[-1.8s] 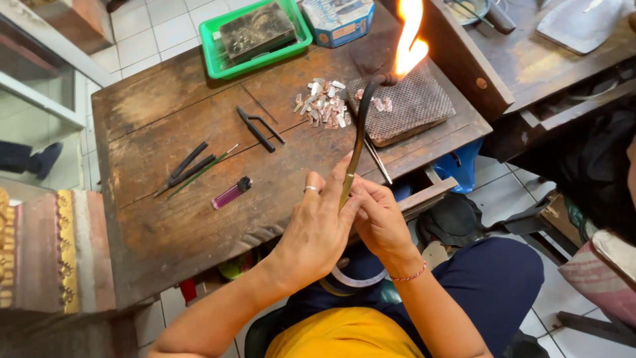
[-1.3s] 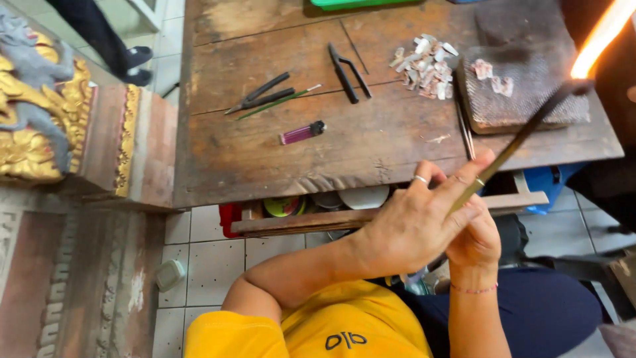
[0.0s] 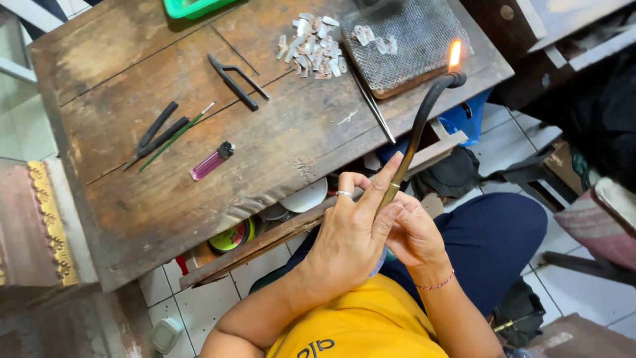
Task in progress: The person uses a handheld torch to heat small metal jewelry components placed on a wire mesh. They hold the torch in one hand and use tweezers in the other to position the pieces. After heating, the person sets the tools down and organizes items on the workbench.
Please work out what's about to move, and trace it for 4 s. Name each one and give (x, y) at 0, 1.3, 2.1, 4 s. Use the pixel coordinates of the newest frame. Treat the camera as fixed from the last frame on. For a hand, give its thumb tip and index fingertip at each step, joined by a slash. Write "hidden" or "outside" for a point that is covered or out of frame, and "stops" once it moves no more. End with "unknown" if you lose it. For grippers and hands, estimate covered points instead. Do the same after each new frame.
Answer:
brass gas torch: (406, 161) (494, 173) (469, 123) hidden
black jewelry box: outside outside outside (96, 29)
clear box lid: outside outside outside (91, 22)
left hand: (396, 203)/(397, 156) (410, 198)/(403, 170) outside (110, 62)/outside
right hand: (395, 209)/(370, 193) (492, 192)/(469, 178) (470, 132)/(467, 126) (401, 87)/(377, 52)

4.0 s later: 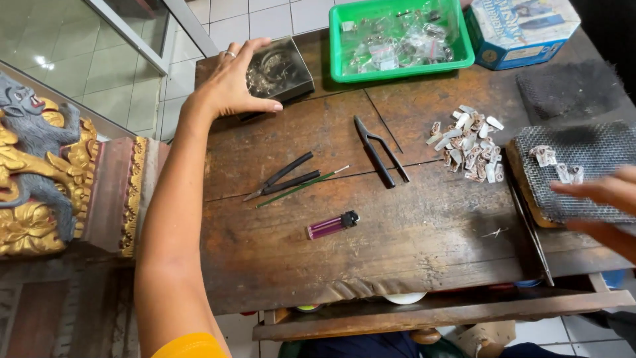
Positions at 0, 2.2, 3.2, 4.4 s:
black jewelry box: (270, 74) (293, 108) (267, 79) (276, 92)
clear box lid: (270, 69) (291, 109) (254, 75) (125, 82)
wooden drawer: (437, 312) (438, 305) (416, 311) (416, 311)
left hand: (278, 110)/(270, 43) (293, 113)/(262, 82) (274, 105)/(268, 85) (159, 91)/(159, 77)
right hand: (572, 227)/(553, 182) (401, 349)/(391, 324) (302, 120)/(297, 74) (281, 112)/(286, 90)

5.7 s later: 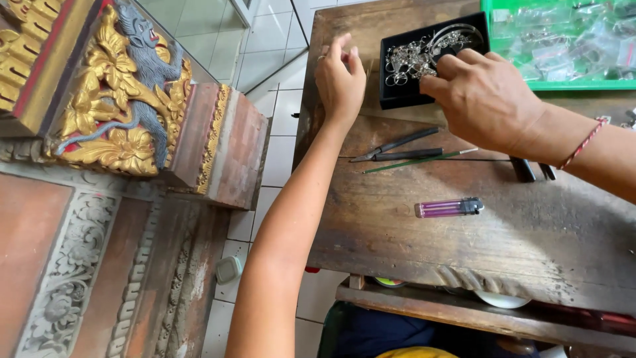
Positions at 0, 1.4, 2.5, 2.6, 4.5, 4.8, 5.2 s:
black jewelry box: (433, 60) (404, 92) stops
wooden drawer: (487, 316) (487, 316) (535, 326) (530, 327) outside stops
black-handled cutting pliers: (399, 149) (418, 141) (518, 141) (518, 141) hidden hidden hidden
thin green paintbrush: (417, 161) (433, 156) (527, 157) (527, 157) hidden hidden hidden
round blue lid: outside outside outside outside outside (586, 329) (586, 329)
left hand: (351, 49)/(349, 35) (411, 166)/(414, 131) (460, 263)/(425, 214) (458, 268)/(419, 218) unknown
right hand: (446, 94)/(431, 87) outside/(550, 341) (613, 351)/(603, 325) (600, 353)/(586, 316) outside (630, 308)/outside (615, 308)/outside

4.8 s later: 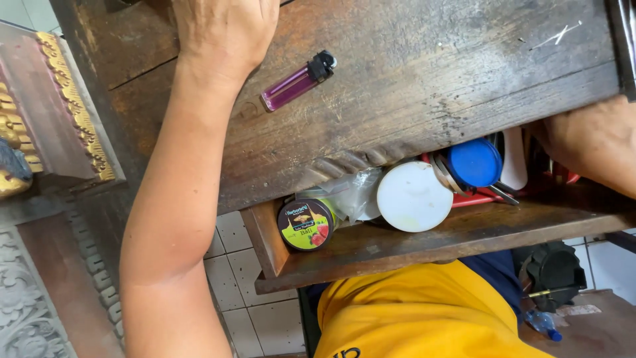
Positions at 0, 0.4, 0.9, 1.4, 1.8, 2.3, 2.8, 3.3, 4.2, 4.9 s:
round blue lid: (474, 164) (474, 164) (474, 164) (474, 164) (474, 164) (465, 162) (507, 136) stops
wooden-handled file: hidden hidden (584, 173) (592, 195) (578, 195) (446, 187) (463, 182) (468, 169) (526, 178) (491, 188)
round white jar: (414, 197) (414, 197) (414, 197) (414, 197) (414, 197) (414, 197) (414, 197) (414, 197) (411, 245) (87, 103)
right hand: (531, 117)/(549, 127) (518, 124)/(576, 155) (557, 153)/(580, 182) (584, 194)/(601, 230) (571, 204)/(589, 229) (470, 208)/(474, 171) (474, 200)/(486, 182) (492, 190)/(508, 181) (552, 191)/(541, 163) (518, 195)/(514, 173)

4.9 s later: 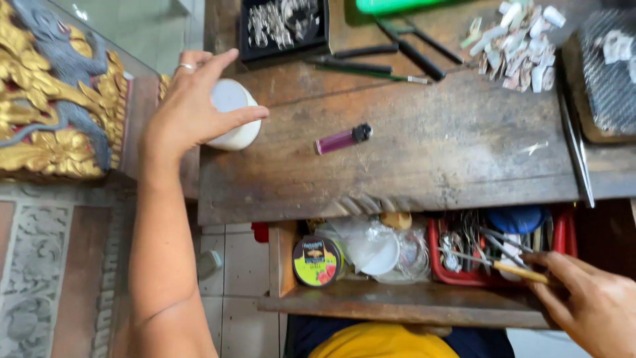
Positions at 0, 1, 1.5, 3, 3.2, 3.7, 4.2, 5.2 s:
black metal shears: (417, 48) (427, 50) (384, 32) hidden (381, 27) stops
wooden-handled file: (505, 267) (513, 270) (507, 271) (511, 271) (510, 272) (529, 284) outside outside
left hand: (263, 115)/(233, 52) (389, 84)/(411, 36) (355, 85)/(370, 37) (462, 17)/(450, 27) (385, 44)/(380, 23) (391, 84)/(398, 78) (513, 308)/(529, 314) (502, 228)/(536, 219)
right hand: (530, 279)/(527, 258) (538, 283)/(538, 260) (535, 287)/(539, 261) (538, 281)/(535, 261) (535, 282)/(532, 263) (546, 280)/(547, 263) outside outside

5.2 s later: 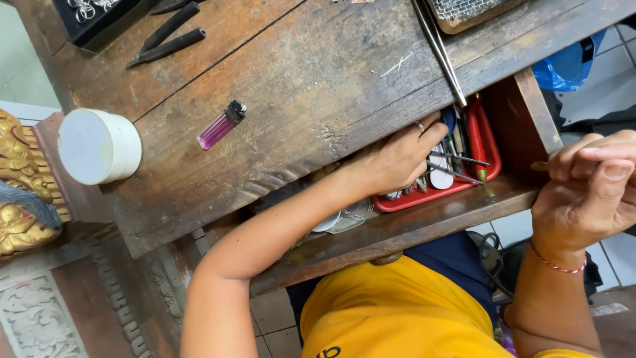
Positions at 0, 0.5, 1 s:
wooden-handled file: (552, 166) (583, 159) (420, 51)
left hand: (418, 148)/(444, 128) (351, 254)/(366, 206) (212, 106)/(189, 62)
right hand: (613, 161)/(580, 159) (580, 168)/(542, 137) (464, 119)/(449, 58)

